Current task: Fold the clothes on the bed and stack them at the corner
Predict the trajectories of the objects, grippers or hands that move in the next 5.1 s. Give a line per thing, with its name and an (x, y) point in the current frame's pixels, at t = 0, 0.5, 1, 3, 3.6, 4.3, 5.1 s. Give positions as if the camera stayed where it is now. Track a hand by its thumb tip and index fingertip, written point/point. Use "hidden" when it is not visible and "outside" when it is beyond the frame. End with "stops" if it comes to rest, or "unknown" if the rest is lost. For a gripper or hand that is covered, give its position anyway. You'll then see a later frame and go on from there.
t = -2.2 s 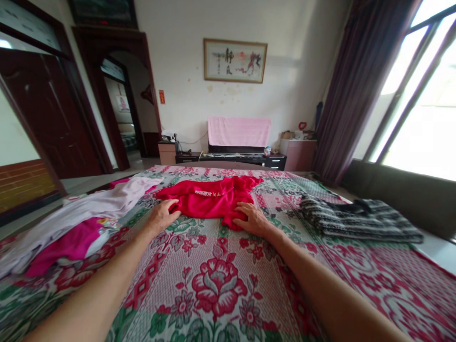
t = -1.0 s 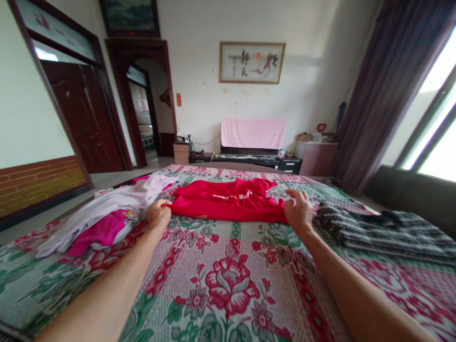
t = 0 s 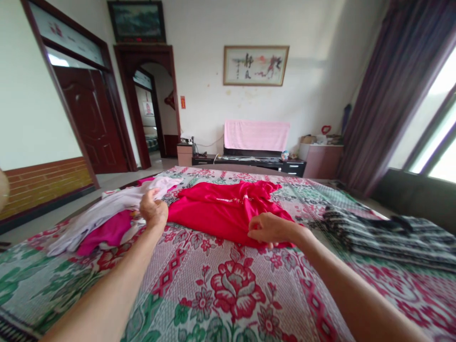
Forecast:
red T-shirt with white lettering: (222, 211) (222, 212) (224, 213) (209, 209) stops
black and grey striped sweater: (390, 237) (390, 237) (390, 237) (418, 223) (411, 232) (432, 237) (423, 235)
left hand: (158, 202)/(161, 189) (197, 216)/(196, 210) (198, 216)/(196, 212) (372, 234)/(373, 215) (367, 236)/(366, 219) (328, 236)/(330, 228) (277, 232)/(285, 232)
right hand: (253, 234)/(252, 240) (272, 216)/(268, 207) (298, 214)/(295, 206) (451, 235)/outside (445, 246)/outside (361, 239)/(359, 220) (361, 239)/(358, 219)

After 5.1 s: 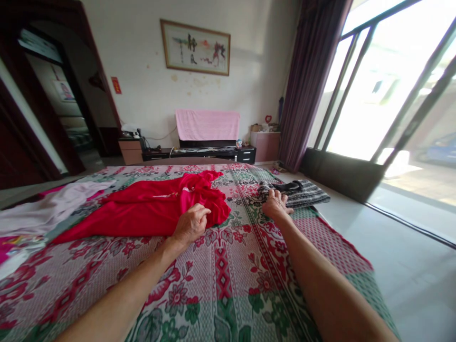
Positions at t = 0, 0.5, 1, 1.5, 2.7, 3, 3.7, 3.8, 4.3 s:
black and grey striped sweater: (296, 194) (292, 195) (290, 195) (288, 196) (278, 199) (280, 197) (292, 196) stops
left hand: (204, 216)/(212, 214) (202, 218)/(210, 217) (235, 209)/(240, 204) (270, 190)/(262, 189) (268, 192)/(257, 193) (274, 205)/(274, 199) (253, 204)/(258, 202) stops
right hand: (267, 205)/(268, 191) (281, 189)/(297, 190) (302, 194)/(318, 194) (299, 196)/(318, 195) (287, 197)/(288, 196) (293, 198)/(296, 190) (278, 205)/(277, 194) (280, 205)/(277, 194) (282, 208)/(276, 194)

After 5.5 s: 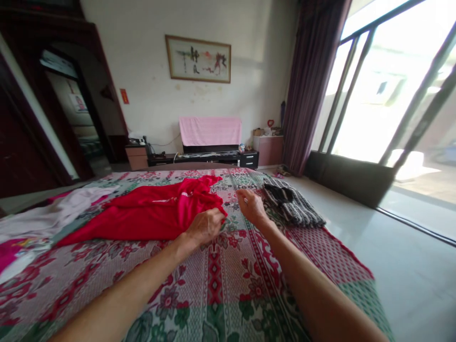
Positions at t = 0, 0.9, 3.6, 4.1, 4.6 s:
right hand: (242, 196)/(236, 192) (198, 225)/(194, 225) (210, 219)/(205, 221) (215, 228)/(213, 235) (214, 233)/(215, 237)

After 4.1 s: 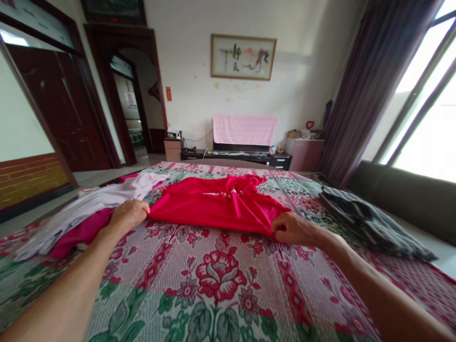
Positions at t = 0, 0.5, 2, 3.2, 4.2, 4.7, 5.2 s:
left hand: (142, 212)/(148, 215) (152, 205)/(157, 207) (201, 209)/(198, 207) (192, 203)/(190, 202) (158, 201)/(153, 200) unknown
right hand: (281, 235)/(279, 241) (282, 240)/(281, 245) (289, 196)/(290, 196) (244, 225)/(238, 227) (254, 209)/(250, 211) stops

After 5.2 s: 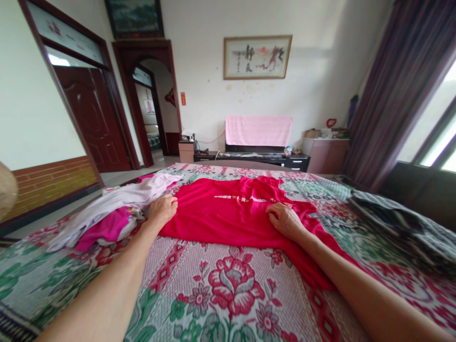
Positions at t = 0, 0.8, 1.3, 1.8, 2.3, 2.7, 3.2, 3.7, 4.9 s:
red T-shirt with white lettering: (228, 211) (232, 214) (233, 213) (231, 212) (233, 210) (234, 214) stops
left hand: (175, 203)/(177, 201) (197, 210)/(195, 204) (196, 210)/(194, 204) (197, 211)/(195, 205) (224, 219)/(228, 218) (263, 246)/(268, 242) (300, 261)/(301, 261) (299, 255)/(304, 257) (217, 242)/(221, 243)
right hand: (272, 214)/(266, 215) (305, 202)/(301, 202) (316, 225)/(326, 229) (335, 228)/(342, 229) (295, 236)/(289, 239) (317, 267)/(311, 259) (320, 265)/(317, 269) (354, 266)/(343, 269) (274, 250)/(269, 254)

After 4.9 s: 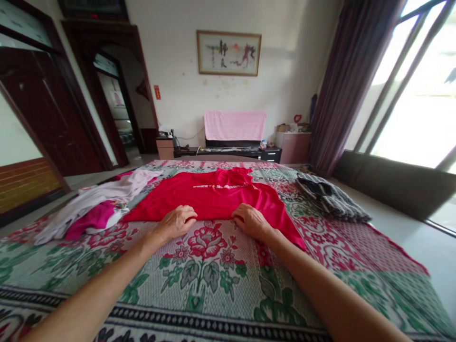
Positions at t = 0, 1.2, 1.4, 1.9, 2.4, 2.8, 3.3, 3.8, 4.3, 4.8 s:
left hand: (194, 219)/(198, 220) (137, 214)/(143, 208) (134, 215)/(140, 209) (147, 215)/(152, 213) (134, 217)/(144, 214) (142, 199)/(145, 192) (155, 190)/(151, 189) (150, 193)/(150, 187) (150, 191)/(154, 189) (157, 190)/(160, 188)
right hand: (237, 218)/(233, 222) (220, 218)/(216, 220) (221, 217)/(217, 221) (231, 220)/(227, 219) (237, 214)/(233, 217) (238, 198)/(235, 201) (235, 191)/(235, 192) unknown

